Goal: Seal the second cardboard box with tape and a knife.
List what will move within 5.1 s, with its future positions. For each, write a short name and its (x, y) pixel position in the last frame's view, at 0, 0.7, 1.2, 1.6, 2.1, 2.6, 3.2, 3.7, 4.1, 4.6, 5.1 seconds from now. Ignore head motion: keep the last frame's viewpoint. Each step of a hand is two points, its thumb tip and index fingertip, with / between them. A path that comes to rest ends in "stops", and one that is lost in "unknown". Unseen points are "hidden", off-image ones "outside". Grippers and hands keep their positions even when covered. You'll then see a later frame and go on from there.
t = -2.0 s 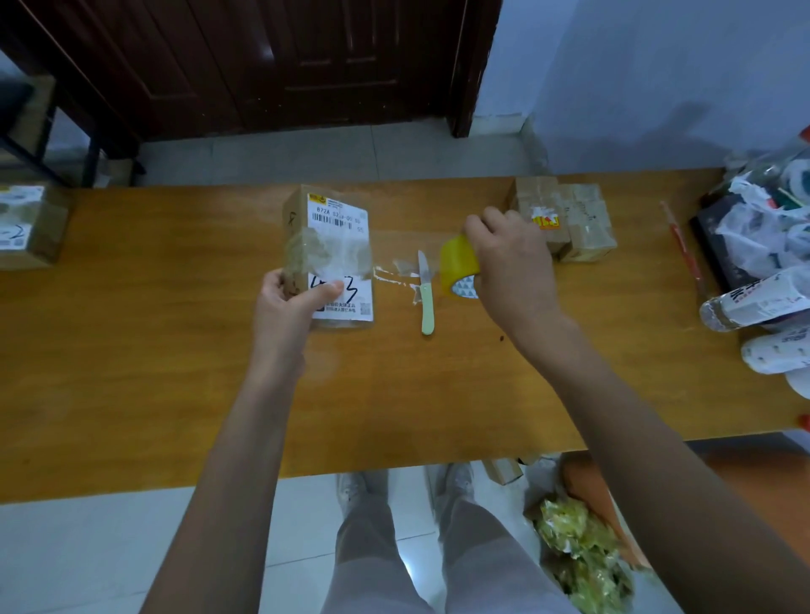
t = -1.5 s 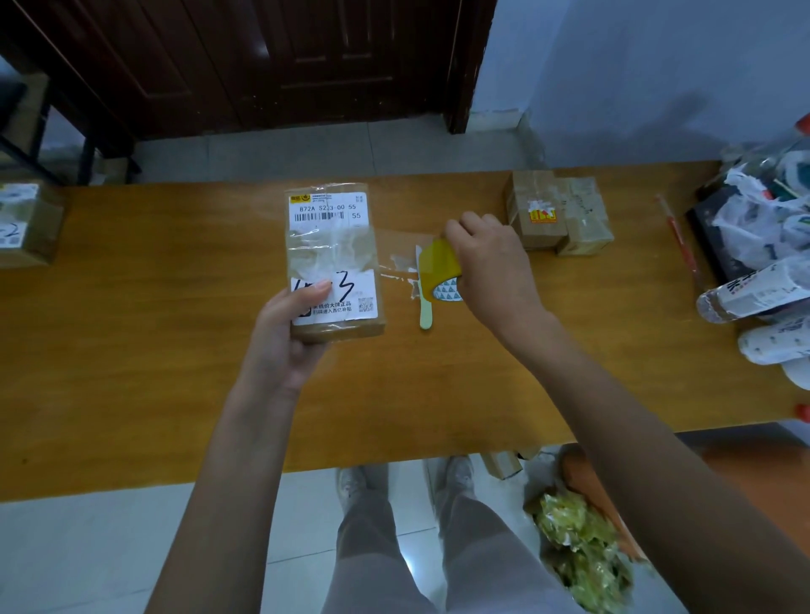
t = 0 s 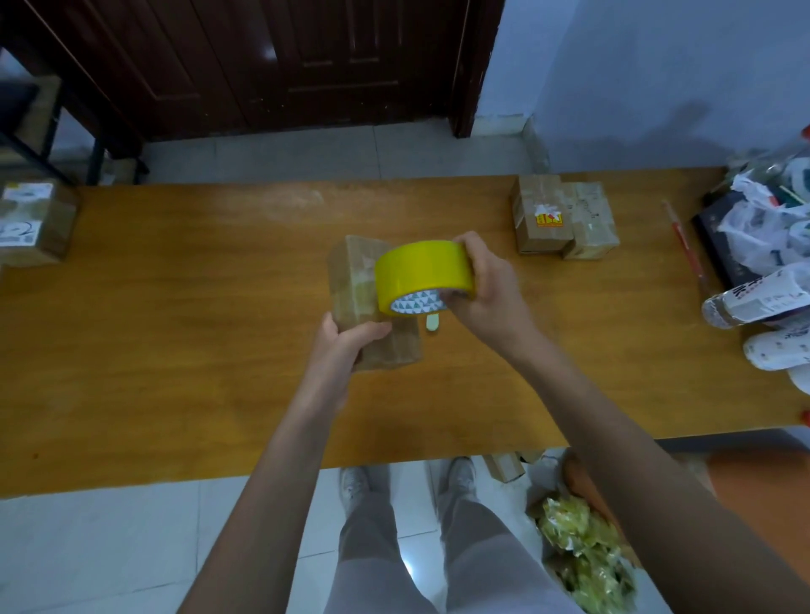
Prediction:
cardboard box labeled 4-3: (370, 308) (297, 284) (293, 293) (337, 343) (344, 366) (342, 358) stops
yellow tape roll: (424, 277) (468, 283) (465, 288) (478, 338) (477, 354) (476, 351) (483, 335) (456, 336) stops
knife with pale green handle: (433, 319) (433, 319) (433, 319) (433, 319) (433, 319) (433, 319) (433, 319) (433, 319) (409, 259) (325, 351) (328, 391)
left hand: (388, 326)/(367, 309) (290, 314)/(311, 299) (283, 324)/(304, 303) (319, 370)/(338, 352) (341, 393)/(323, 374) (350, 313)/(344, 327) (344, 302)/(339, 314) (341, 306)/(336, 317) (342, 306)/(339, 317) (341, 305)/(337, 307) (339, 318)/(331, 318)
right hand: (447, 289)/(449, 260) (507, 277)/(482, 259) (511, 283)/(481, 263) (512, 335)/(490, 316) (499, 354)/(484, 333) (503, 350)/(490, 335) (506, 335)/(486, 314) (431, 290)/(447, 293) (435, 296)/(438, 296) (400, 348)/(413, 347) (378, 387)/(387, 392)

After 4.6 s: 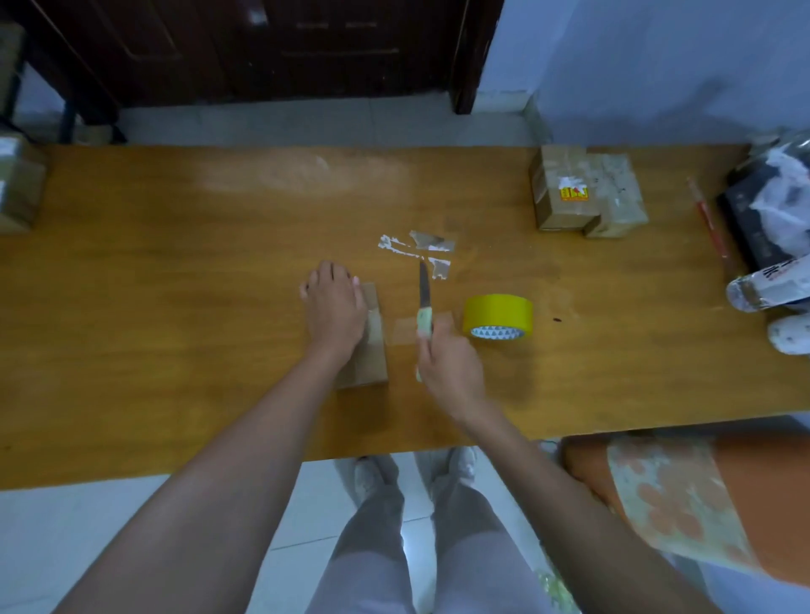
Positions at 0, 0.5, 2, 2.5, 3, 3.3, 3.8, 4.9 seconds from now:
yellow tape roll: (497, 317) (497, 317) (497, 317) (497, 317) (497, 317) (497, 317) (497, 317) (448, 308)
knife with pale green handle: (424, 315) (394, 362) (388, 363) (385, 364) (382, 353) (394, 370) (448, 306) (482, 280)
left hand: (353, 281)/(347, 284) (351, 295)/(339, 296) (338, 297)/(328, 295) (337, 296)/(327, 294) (335, 296)/(326, 300) (324, 300)/(315, 302) (321, 302)/(310, 304) (316, 296)/(313, 305)
right hand: (421, 329)/(432, 328) (394, 371)/(402, 377) (383, 376)/(392, 376) (381, 380)/(389, 383) (379, 368)/(389, 371) (390, 380)/(399, 384) (435, 339)/(434, 336) (464, 324)/(497, 300)

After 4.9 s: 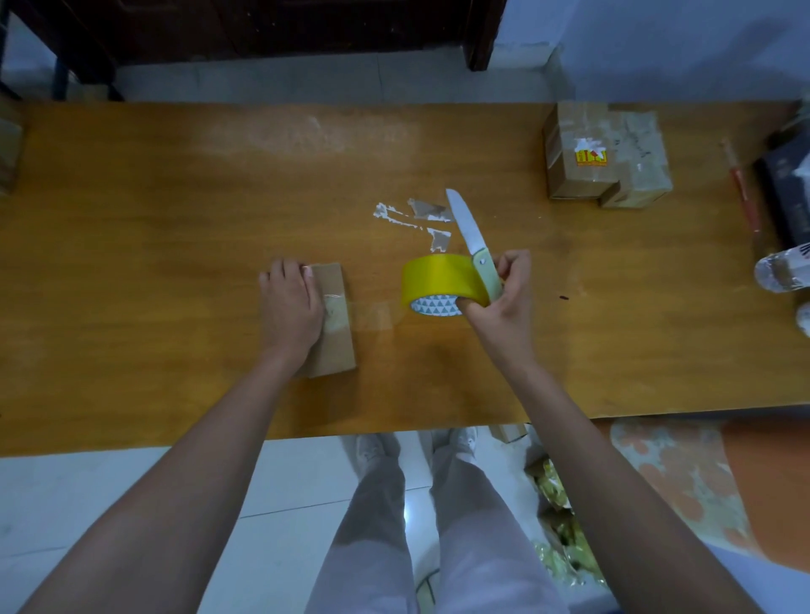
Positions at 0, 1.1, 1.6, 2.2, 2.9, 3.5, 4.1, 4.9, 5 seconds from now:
yellow tape roll: (443, 285) (560, 283) (553, 284) (523, 280) stops
knife with pale green handle: (480, 254) (585, 252) (599, 252) (385, 334) (360, 332) (365, 335) (364, 330) (370, 357) (373, 339)
right hand: (460, 302)/(496, 277) (577, 295)/(599, 264) (566, 277)/(615, 250) (383, 340)/(389, 341) (360, 342)/(369, 341) (362, 348)/(373, 345) (363, 344)/(372, 340) (365, 372)/(376, 364) (374, 345)/(381, 347)

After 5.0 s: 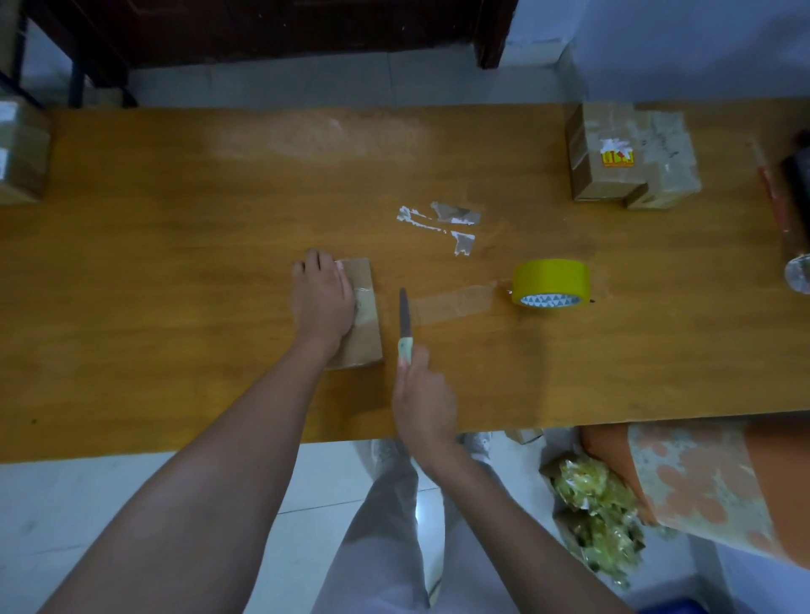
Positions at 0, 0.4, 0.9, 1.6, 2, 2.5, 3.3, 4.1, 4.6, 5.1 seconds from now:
cardboard box labeled 4-3: (353, 314) (353, 314) (353, 314) (352, 320) (400, 295) (449, 280) (456, 293) (455, 289) (450, 279) (443, 251)
knife with pale green handle: (405, 344) (438, 250) (441, 224) (461, 245) stops
left hand: (334, 263)/(327, 271) (333, 264)/(328, 272) (334, 263)/(331, 274) (314, 266)/(324, 283) (346, 235)/(362, 251) (464, 263)/(441, 262) (421, 267)/(434, 279) (418, 267)/(425, 276) (420, 246)/(426, 261) (437, 220)/(416, 234)
right hand: (402, 350)/(408, 351) (441, 257)/(443, 266) (445, 234)/(454, 239) (371, 288)/(370, 294) (409, 265)/(406, 290) (507, 253)/(468, 268) (492, 260)/(477, 254) (528, 232)/(467, 281) (462, 261)/(461, 265) (456, 230)/(456, 227)

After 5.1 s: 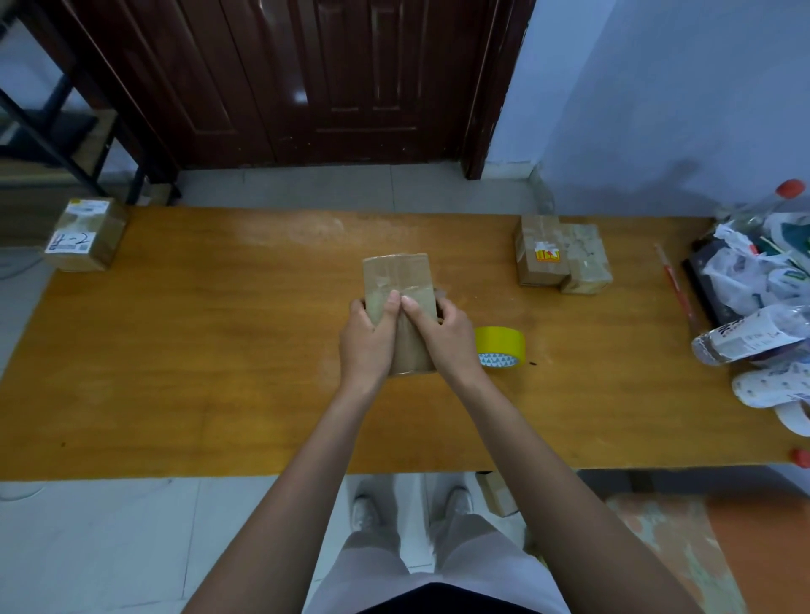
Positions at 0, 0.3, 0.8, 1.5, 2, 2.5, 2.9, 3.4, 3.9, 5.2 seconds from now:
cardboard box labeled 4-3: (401, 314) (400, 305) (399, 292) (414, 293) (419, 289) (416, 292) (411, 292) (395, 299) (359, 269) (1, 229)
left hand: (394, 292)/(384, 302) (368, 282)/(384, 296) (389, 275)/(368, 272) (404, 279)/(400, 293) (404, 268)/(398, 282) (398, 273)/(401, 287) (396, 269)/(393, 286) (369, 272)/(375, 287) (338, 269)/(334, 269) outside/(9, 229)
right hand: (406, 299)/(408, 298) (437, 278)/(410, 297) (410, 290)/(441, 280) (412, 281)/(416, 288) (431, 274)/(428, 283) (425, 272)/(435, 289) (422, 271)/(432, 284) (410, 283)/(418, 283) (374, 269)/(381, 257) (22, 226)/(52, 221)

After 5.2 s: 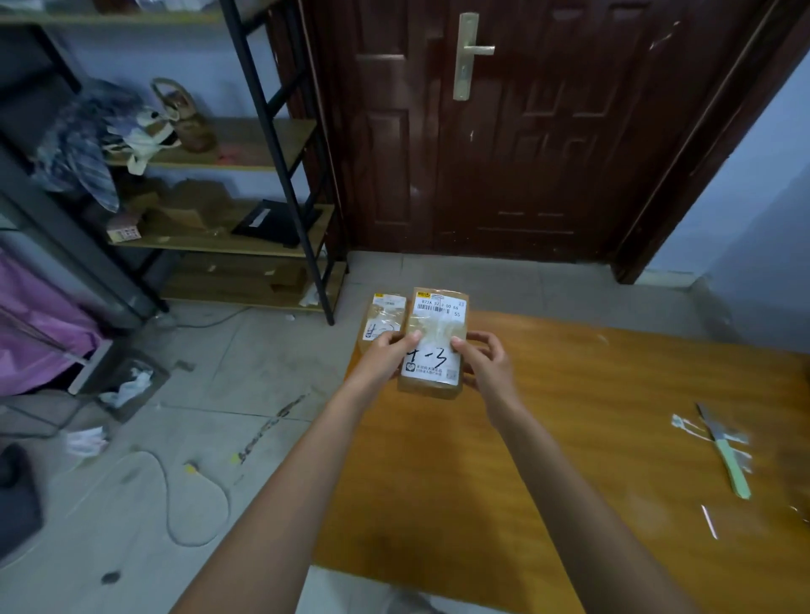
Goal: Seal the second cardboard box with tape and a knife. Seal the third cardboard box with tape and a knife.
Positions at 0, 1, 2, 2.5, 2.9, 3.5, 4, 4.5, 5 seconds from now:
cardboard box labeled 4-3: (434, 342) (421, 326) stops
left hand: (420, 332)/(415, 336) (370, 332)/(364, 330) (407, 284)/(402, 282) (543, 381)/(540, 380) (740, 442)/(735, 442) outside (764, 425)/(777, 429) (725, 404)/(735, 406) (729, 420)/(740, 423)
right hand: (453, 342)/(462, 337) (435, 325)/(441, 326) (492, 293)/(495, 299) (651, 408)/(649, 408) outside outside outside outside outside

